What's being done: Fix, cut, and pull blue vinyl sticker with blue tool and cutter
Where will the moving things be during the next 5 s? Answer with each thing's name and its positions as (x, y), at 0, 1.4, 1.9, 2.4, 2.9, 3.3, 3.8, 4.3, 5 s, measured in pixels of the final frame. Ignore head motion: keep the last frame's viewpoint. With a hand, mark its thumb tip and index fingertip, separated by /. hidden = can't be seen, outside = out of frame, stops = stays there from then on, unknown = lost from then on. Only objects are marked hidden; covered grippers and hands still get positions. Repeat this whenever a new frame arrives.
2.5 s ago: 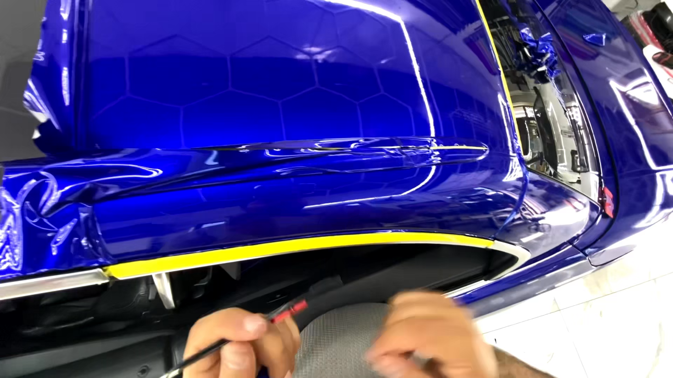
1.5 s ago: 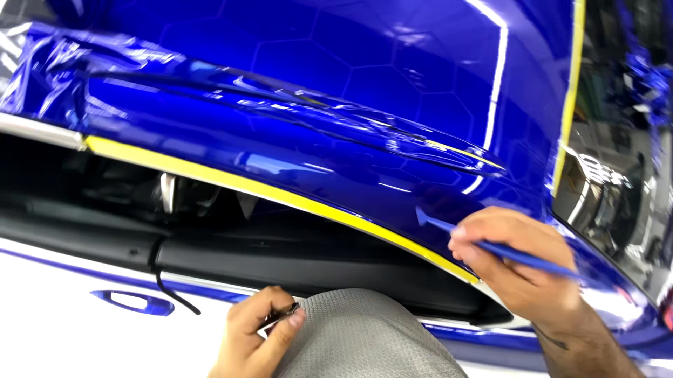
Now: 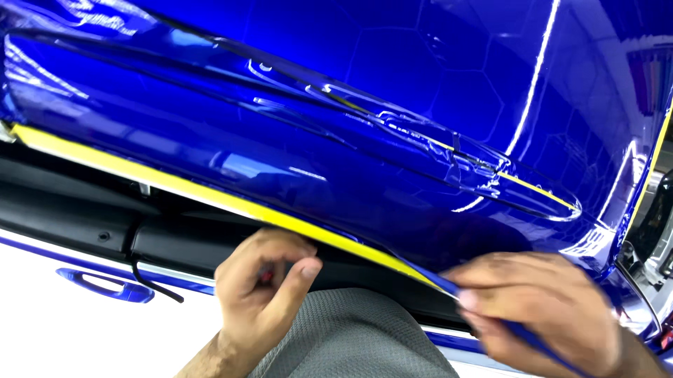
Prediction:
blue plastic tucking tool: (494, 316) (440, 307) (426, 301) (403, 301) (388, 292) (371, 285) (359, 277) (351, 277) (337, 278)
black and red cutter knife: (276, 272) (229, 232) (225, 224) (223, 226) (199, 220) (199, 218) (178, 215) (188, 219) (187, 216)
left hand: (313, 257)/(308, 261) (233, 230)/(220, 237) (227, 227)/(216, 232) (224, 228)/(217, 230) (197, 224)/(189, 224) (199, 223)/(192, 220) (173, 220)/(170, 217) (186, 222)/(180, 224) (186, 221)/(181, 222)
right hand: (467, 316)/(459, 299) (412, 296)/(418, 287) (397, 294)/(408, 288) (374, 277)/(387, 281) (359, 269)/(366, 271) (346, 268)/(354, 271) (339, 263)/(343, 264) (334, 268)/(342, 267) (314, 256)/(322, 262)

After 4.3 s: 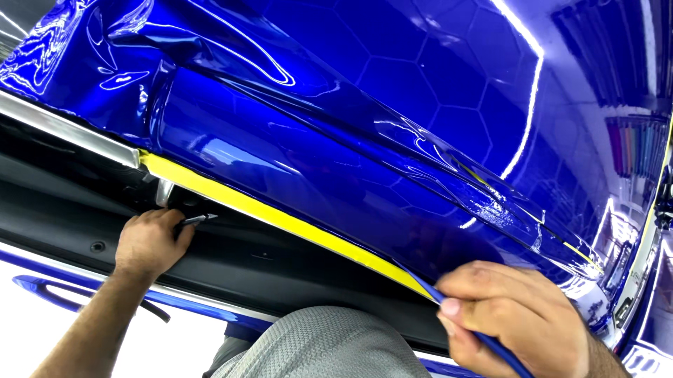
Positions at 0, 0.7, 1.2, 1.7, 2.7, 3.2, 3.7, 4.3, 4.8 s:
blue plastic tucking tool: (466, 322) (455, 324) (449, 314) (441, 311) (392, 287) (372, 269) (355, 266) (353, 270) (341, 250)
right hand: (441, 311)/(456, 312) (421, 298)/(438, 307) (415, 298)/(435, 301) (414, 296)/(433, 296) (375, 265)/(409, 297) (354, 273)/(391, 285) (337, 274)/(367, 277) (338, 264)/(365, 281) (321, 248)/(329, 252)

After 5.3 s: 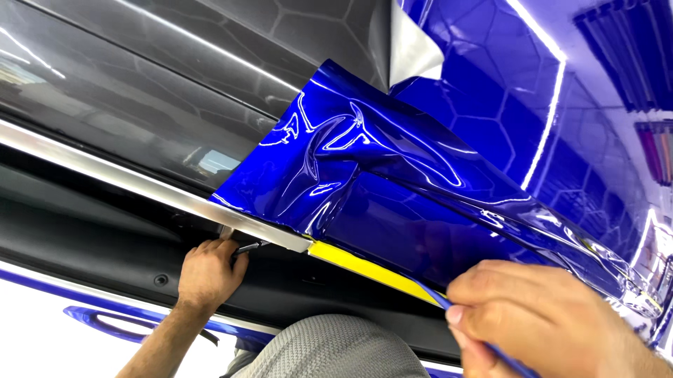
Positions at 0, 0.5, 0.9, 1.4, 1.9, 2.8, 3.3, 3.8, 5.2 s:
blue plastic tucking tool: (473, 331) (433, 314) (412, 306) (401, 301) (400, 293) outside outside outside outside
black and red cutter knife: (243, 249) (242, 249) hidden hidden hidden (234, 249) (240, 239) (309, 316) (324, 292)
left hand: (243, 254)/(234, 258) (243, 254)/(234, 256) (242, 257)/(235, 259) (241, 256)/(235, 257) (244, 253)/(232, 265) (238, 254)/(230, 252) (234, 245)/(237, 236) (316, 319)/(312, 310) (330, 296)/(323, 287)
right hand: (458, 310)/(467, 327) (414, 308)/(445, 322) (397, 311)/(422, 319) (386, 305)/(406, 310) (386, 297)/(401, 305) outside outside (632, 353)/(610, 335) (603, 374)/(586, 358)

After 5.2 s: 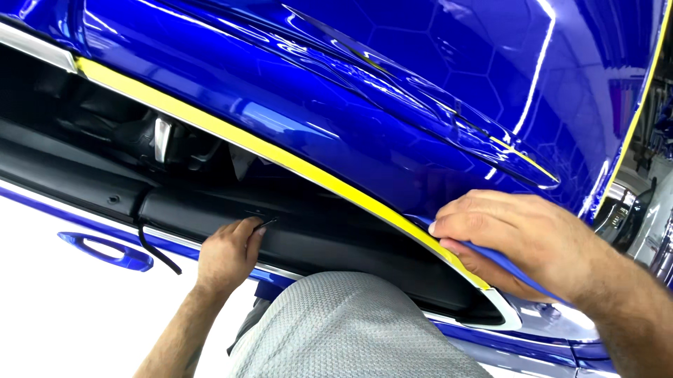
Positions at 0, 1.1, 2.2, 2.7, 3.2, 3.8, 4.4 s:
blue plastic tucking tool: (492, 257) (500, 281) (525, 300) (527, 302) (542, 315) (540, 321) (535, 311)
black and red cutter knife: (258, 227) (274, 206) (274, 202) (274, 201) (274, 198) (267, 197) (266, 196)
left hand: (262, 230)/(259, 223) (272, 210)/(271, 206) (272, 206)/(270, 201) (273, 204)/(269, 200) (272, 201)/(267, 197) (265, 202)/(261, 197) (264, 201)/(260, 194)
right hand: (446, 249)/(433, 235) (468, 272)/(459, 257) (488, 283)/(482, 272) (488, 287)/(483, 277) (500, 291)/(494, 284) (495, 287)/(489, 284) (511, 298)/(506, 290)

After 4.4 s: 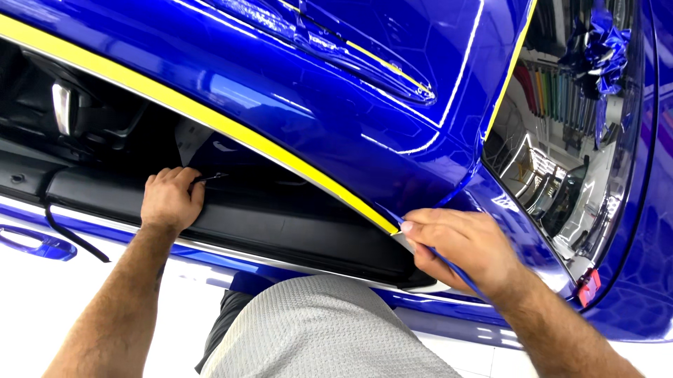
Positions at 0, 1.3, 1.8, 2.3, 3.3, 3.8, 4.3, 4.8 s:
blue plastic tucking tool: (435, 254) (404, 259) (443, 270) (440, 268) (425, 285) (444, 278) (471, 267) (556, 324)
black and red cutter knife: (203, 178) (335, 222) (334, 222) (340, 222) (338, 221) (338, 222) (335, 233) hidden
left hand: (201, 183)/(197, 177) (363, 207)/(336, 176) (361, 208)/(335, 179) (365, 213)/(334, 178) (365, 216)/(330, 177) (362, 211)/(332, 178) (362, 214)/(343, 189) (373, 205)/(381, 212)
right hand: (413, 243)/(409, 237) (379, 234)/(380, 228) (413, 253)/(414, 250) (414, 249)/(417, 246) (408, 259)/(411, 258) (417, 256)/(418, 252) (435, 253)/(437, 247) (534, 297)/(533, 295)

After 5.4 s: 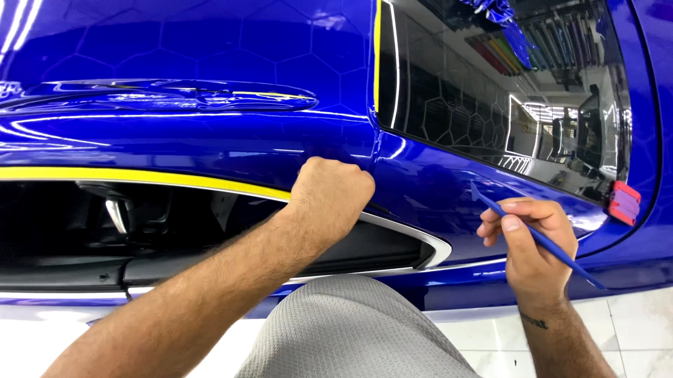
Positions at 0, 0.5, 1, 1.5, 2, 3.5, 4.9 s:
blue plastic tucking tool: (540, 238) (399, 215) (384, 222) (396, 218) (389, 230) (542, 239) (339, 185)
black and red cutter knife: hidden (316, 243) (328, 228) (329, 228) (327, 227) hidden (321, 229)
left hand: (334, 203)/(349, 205) (329, 228)/(324, 197) (340, 221)/(331, 193) (336, 222)/(329, 194) (336, 221)/(329, 196) (326, 189)/(338, 191) (333, 240)/(327, 211)
right hand: (508, 216)/(508, 213) (370, 217)/(366, 209) (356, 219)/(355, 216) (369, 220)/(366, 216) (364, 225)/(363, 220) (513, 216)/(511, 211) (328, 206)/(326, 195)

